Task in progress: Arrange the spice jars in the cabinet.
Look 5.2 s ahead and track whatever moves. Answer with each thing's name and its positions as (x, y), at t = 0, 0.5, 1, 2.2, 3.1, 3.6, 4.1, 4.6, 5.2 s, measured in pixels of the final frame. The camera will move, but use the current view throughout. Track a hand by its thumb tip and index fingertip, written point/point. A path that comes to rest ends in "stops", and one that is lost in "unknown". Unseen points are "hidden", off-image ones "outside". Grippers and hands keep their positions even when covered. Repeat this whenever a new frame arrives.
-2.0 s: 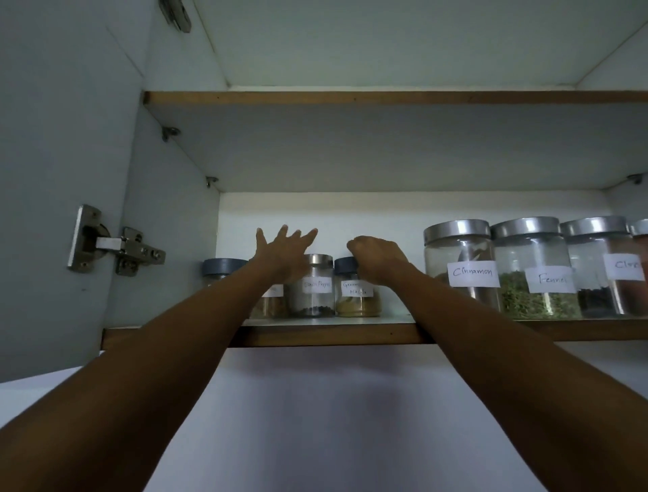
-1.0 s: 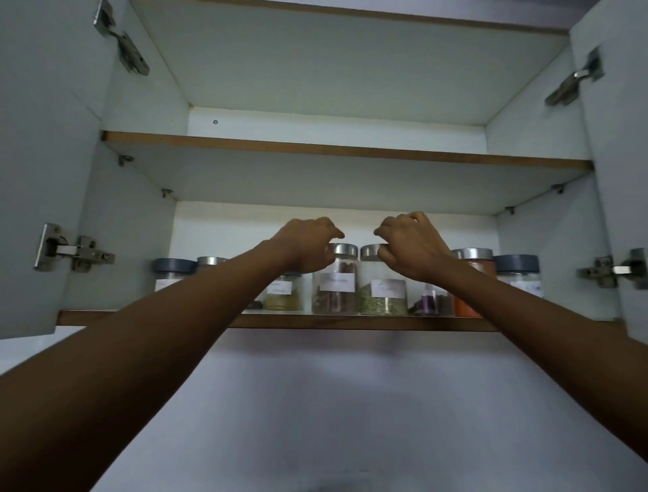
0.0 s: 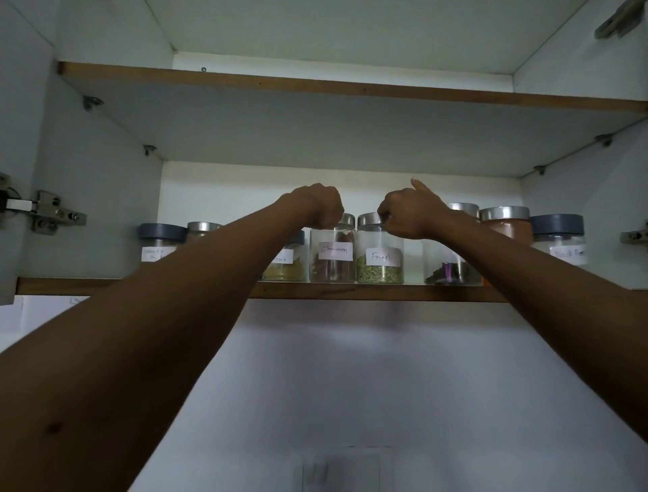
cinnamon jar with silver lid: (333, 250) (327, 255) (325, 256) (350, 256) stops
green fennel jar with silver lid: (380, 250) (366, 255) stops
cloves jar with silver lid: (453, 248) (453, 248) (453, 248) (453, 248) (462, 246) (443, 250) (425, 254) (413, 256) (412, 259)
red chilli powder jar: (507, 241) (507, 241) (507, 241) (507, 241) (506, 248) (491, 252) (472, 256) (456, 259) (449, 260)
left hand: (334, 210)/(331, 212) (335, 223)/(323, 226) (330, 230)/(321, 234) (376, 187)/(372, 193) (444, 194)/(461, 191) (423, 209)/(439, 207) (414, 222)/(411, 222) (405, 230)/(402, 221) (397, 241)/(399, 222)
right hand: (383, 215)/(388, 218) (361, 228)/(372, 228) (353, 232)/(363, 231) (415, 185)/(414, 183) (519, 203)/(497, 200) (498, 208)/(486, 216) (459, 221)/(473, 226) (441, 228)/(453, 233) (429, 232)/(443, 238)

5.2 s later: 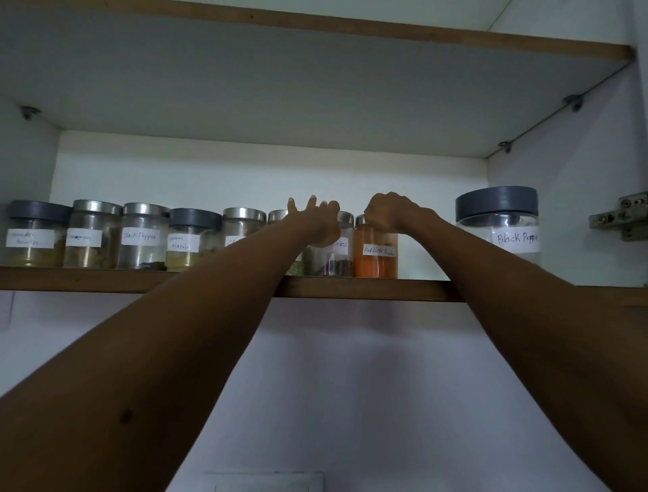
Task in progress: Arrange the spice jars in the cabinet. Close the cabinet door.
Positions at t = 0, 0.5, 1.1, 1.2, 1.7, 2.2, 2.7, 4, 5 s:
black pepper jar with grey lid: (498, 231) (498, 231) (498, 231) (498, 231) (498, 231) (493, 237) (438, 247) (420, 252) (420, 252)
left hand: (325, 226)/(332, 203) (329, 233)/(335, 204) (372, 226)/(362, 225) (387, 230)/(373, 232) (420, 301)/(411, 272) (424, 299)/(413, 273) (424, 297)/(407, 270) (421, 300)/(399, 276) outside
right hand: (367, 215)/(379, 222) (362, 225)/(367, 227) (362, 207)/(372, 200) (368, 198)/(372, 196) (459, 182)/(451, 167) (507, 252)/(496, 201) (448, 260)/(446, 224) (448, 225)/(445, 227) unknown

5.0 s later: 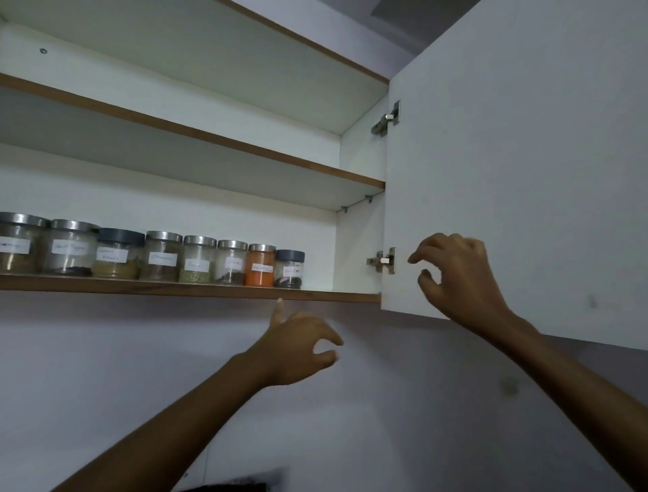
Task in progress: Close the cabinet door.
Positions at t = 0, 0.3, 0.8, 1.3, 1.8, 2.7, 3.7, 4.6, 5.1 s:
wooden cabinet door with white scuff: (521, 167) (521, 167) (540, 160) (538, 148) (491, 131) (320, 165) (295, 176) (290, 165) (290, 165)
left hand: (341, 348)/(344, 337) (455, 337)/(457, 323) outside/(642, 245) outside/(611, 245) (575, 327)/(539, 264) (228, 295)/(225, 272) (190, 329)/(185, 299) unknown
right hand: (427, 273)/(412, 264) (585, 207)/(582, 171) outside (624, 213)/(632, 184) (503, 193)/(532, 148) (209, 237)/(249, 197) (191, 294)/(217, 257) outside unknown

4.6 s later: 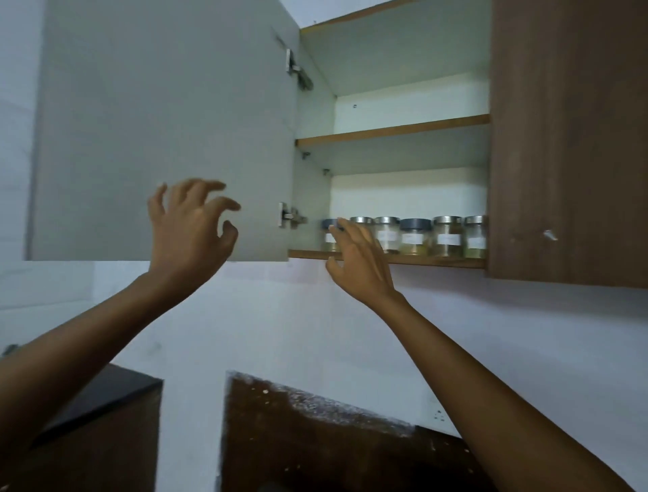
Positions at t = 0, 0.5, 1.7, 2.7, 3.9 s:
plain wooden cabinet door: (164, 127) (155, 115) (282, 114) (365, 145) (366, 154)
left hand: (224, 223)/(232, 209) (82, 194)/(17, 114) (289, 188)/(263, 103) (475, 257)/(465, 207) (466, 307)/(466, 265)
right hand: (334, 257)/(331, 226) (176, 212)/(173, 174) (301, 202)/(296, 155) (472, 249)/(496, 227) (476, 279)/(508, 245)

